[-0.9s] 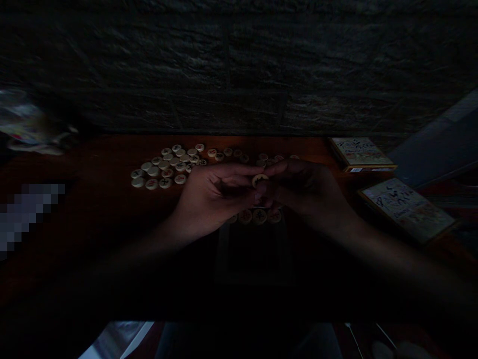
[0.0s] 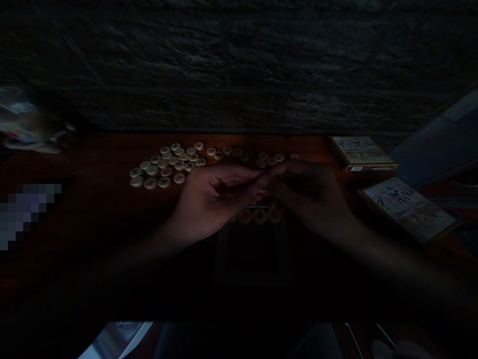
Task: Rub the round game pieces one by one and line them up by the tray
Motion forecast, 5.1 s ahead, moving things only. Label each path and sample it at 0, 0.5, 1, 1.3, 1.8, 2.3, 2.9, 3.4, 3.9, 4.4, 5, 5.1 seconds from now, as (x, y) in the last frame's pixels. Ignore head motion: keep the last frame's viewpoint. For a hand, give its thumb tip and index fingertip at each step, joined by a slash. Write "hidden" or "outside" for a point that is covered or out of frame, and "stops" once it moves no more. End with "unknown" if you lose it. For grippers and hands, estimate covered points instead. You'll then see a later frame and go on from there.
left hand: (267, 190)/(268, 179) (262, 183)/(261, 176) (267, 193)/(267, 177) (262, 186)/(264, 174) (263, 191)/(263, 171) (267, 195)/(270, 177) (265, 190)/(269, 173) (261, 183)/(265, 170) (263, 180)/(264, 170) stops
right hand: (259, 182)/(259, 189) (259, 185)/(254, 184) (257, 188)/(258, 187) (259, 185)/(254, 185) (258, 188)/(257, 182) (257, 187)/(261, 190) (256, 189)/(260, 187) (255, 191)/(257, 185) (254, 196)/(257, 184) (254, 192)/(253, 181) (259, 183)/(253, 176) (259, 183)/(255, 179)

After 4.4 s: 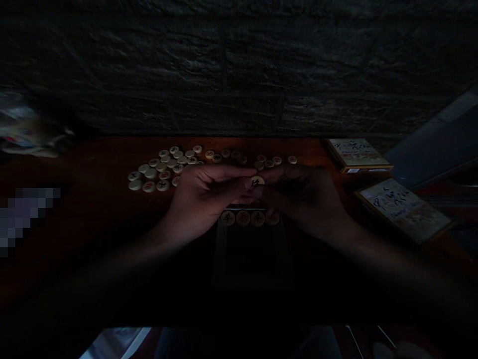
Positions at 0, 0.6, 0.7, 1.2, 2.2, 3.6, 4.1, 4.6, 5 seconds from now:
left hand: (259, 182)/(259, 172) (258, 180)/(259, 171) (258, 182)/(260, 174) (261, 183)/(261, 172) (255, 175)/(255, 175) (263, 194)/(262, 179) (266, 196)/(265, 185) (267, 197)/(265, 191) (268, 200)/(266, 190)
right hand: (252, 195)/(251, 183) (256, 186)/(251, 179) (256, 187)/(252, 182) (260, 179)/(254, 185) (259, 198)/(261, 175) (257, 201)/(256, 173) (256, 201)/(256, 173) stops

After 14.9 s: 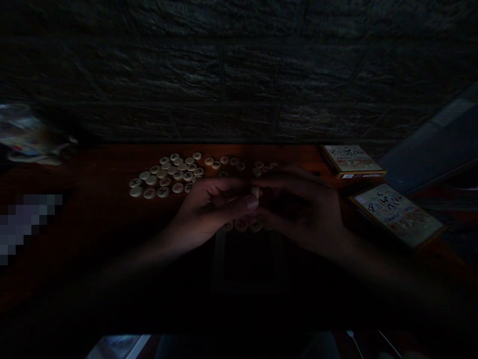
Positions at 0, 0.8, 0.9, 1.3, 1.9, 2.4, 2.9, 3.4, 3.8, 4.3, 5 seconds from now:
left hand: (260, 202)/(263, 196) (260, 204)/(265, 195) (261, 203)/(266, 196) (261, 205)/(264, 194) (261, 205)/(264, 191) (262, 204)/(266, 192) (262, 204)/(260, 185) (258, 198)/(262, 179) (255, 194)/(263, 180) (258, 207)/(265, 183) (254, 191)/(263, 181)
right hand: (253, 213)/(252, 185) (254, 212)/(252, 187) (253, 211)/(252, 186) (253, 210)/(252, 187) (254, 212)/(251, 184) (255, 210)/(251, 187) (262, 196)/(260, 178) (260, 189)/(257, 175) (255, 201)/(255, 184) (254, 195)/(256, 201) (250, 207)/(249, 191)

